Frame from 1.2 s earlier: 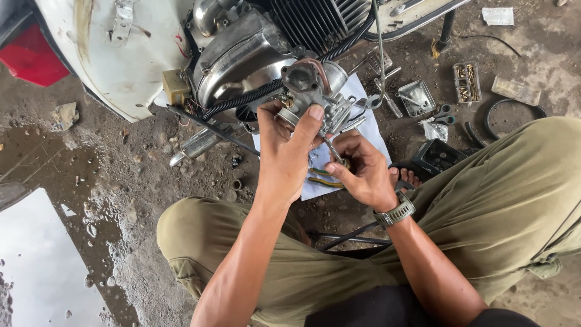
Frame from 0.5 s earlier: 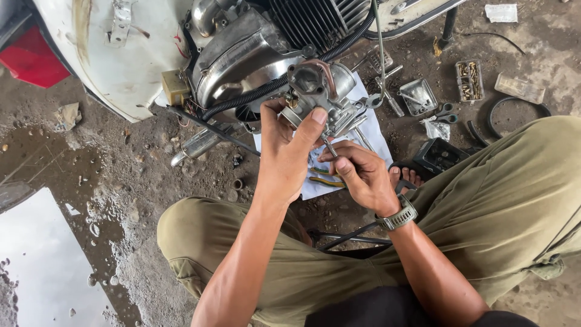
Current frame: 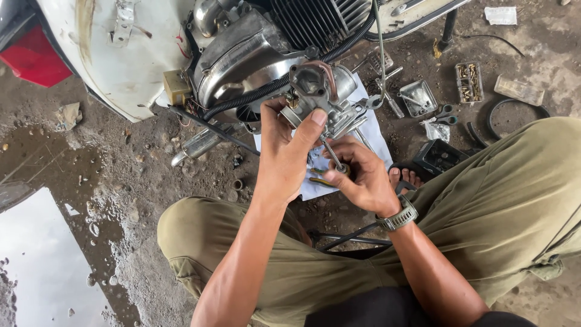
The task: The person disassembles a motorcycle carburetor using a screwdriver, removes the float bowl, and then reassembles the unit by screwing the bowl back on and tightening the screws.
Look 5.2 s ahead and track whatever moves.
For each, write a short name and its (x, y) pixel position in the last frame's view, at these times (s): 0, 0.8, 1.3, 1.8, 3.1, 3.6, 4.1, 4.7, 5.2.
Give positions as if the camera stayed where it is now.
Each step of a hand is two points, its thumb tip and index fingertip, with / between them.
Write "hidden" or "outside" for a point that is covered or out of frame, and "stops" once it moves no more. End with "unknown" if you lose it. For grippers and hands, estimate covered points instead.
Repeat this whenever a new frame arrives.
silver metal carburetor: (320, 100) (312, 95) (297, 93) (299, 90) (294, 87) (297, 93) (305, 95) (282, 100) (275, 155)
yellow-handled screwdriver: (340, 165) (343, 162) (340, 161) (345, 166) (346, 167) (346, 171) (342, 179) (352, 186) (359, 196)
left hand: (320, 116)/(297, 103) (310, 108)/(290, 76) (292, 105)/(275, 76) (292, 104)/(275, 75) (290, 96)/(270, 74) (313, 96)/(269, 41) (320, 70)/(292, 55) (285, 83)/(263, 59) (264, 131)/(250, 131)
right hand: (325, 173)/(328, 157) (339, 165)/(343, 160) (338, 172)/(348, 157) (345, 183)/(348, 159) (345, 175)/(351, 158) (347, 182)/(351, 163) (342, 192)/(342, 167) (353, 202)/(365, 184) (370, 205)/(359, 188)

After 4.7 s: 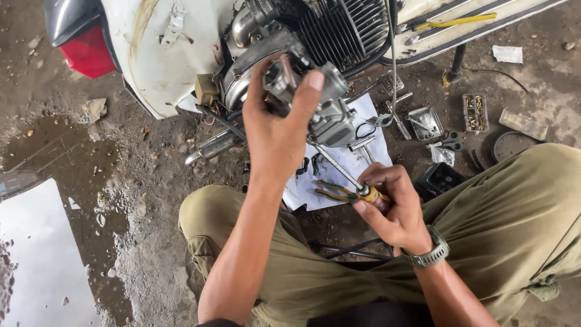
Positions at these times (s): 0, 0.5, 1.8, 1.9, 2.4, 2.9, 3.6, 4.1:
silver metal carburetor: (309, 100) (294, 151) (299, 153) (300, 153) (303, 152) (293, 149) (348, 135) (358, 133)
yellow-handled screwdriver: (360, 188) (365, 199) (355, 198) (354, 197) (356, 199) (388, 182) (416, 136) (410, 136)
left hand: (315, 84)/(295, 66) (288, 128)/(273, 129) (286, 135)/(284, 135) (285, 135)/(283, 136) (287, 132)/(283, 131) (300, 143)/(288, 122) (365, 143)/(358, 103) (358, 149)/(360, 64)
right hand: (360, 202)/(372, 187) (375, 209)/(366, 192) (362, 205)/(359, 201) (363, 202)/(360, 199) (365, 202)/(363, 200) (389, 190)/(380, 178) (407, 155)/(397, 137) (367, 166)/(395, 140)

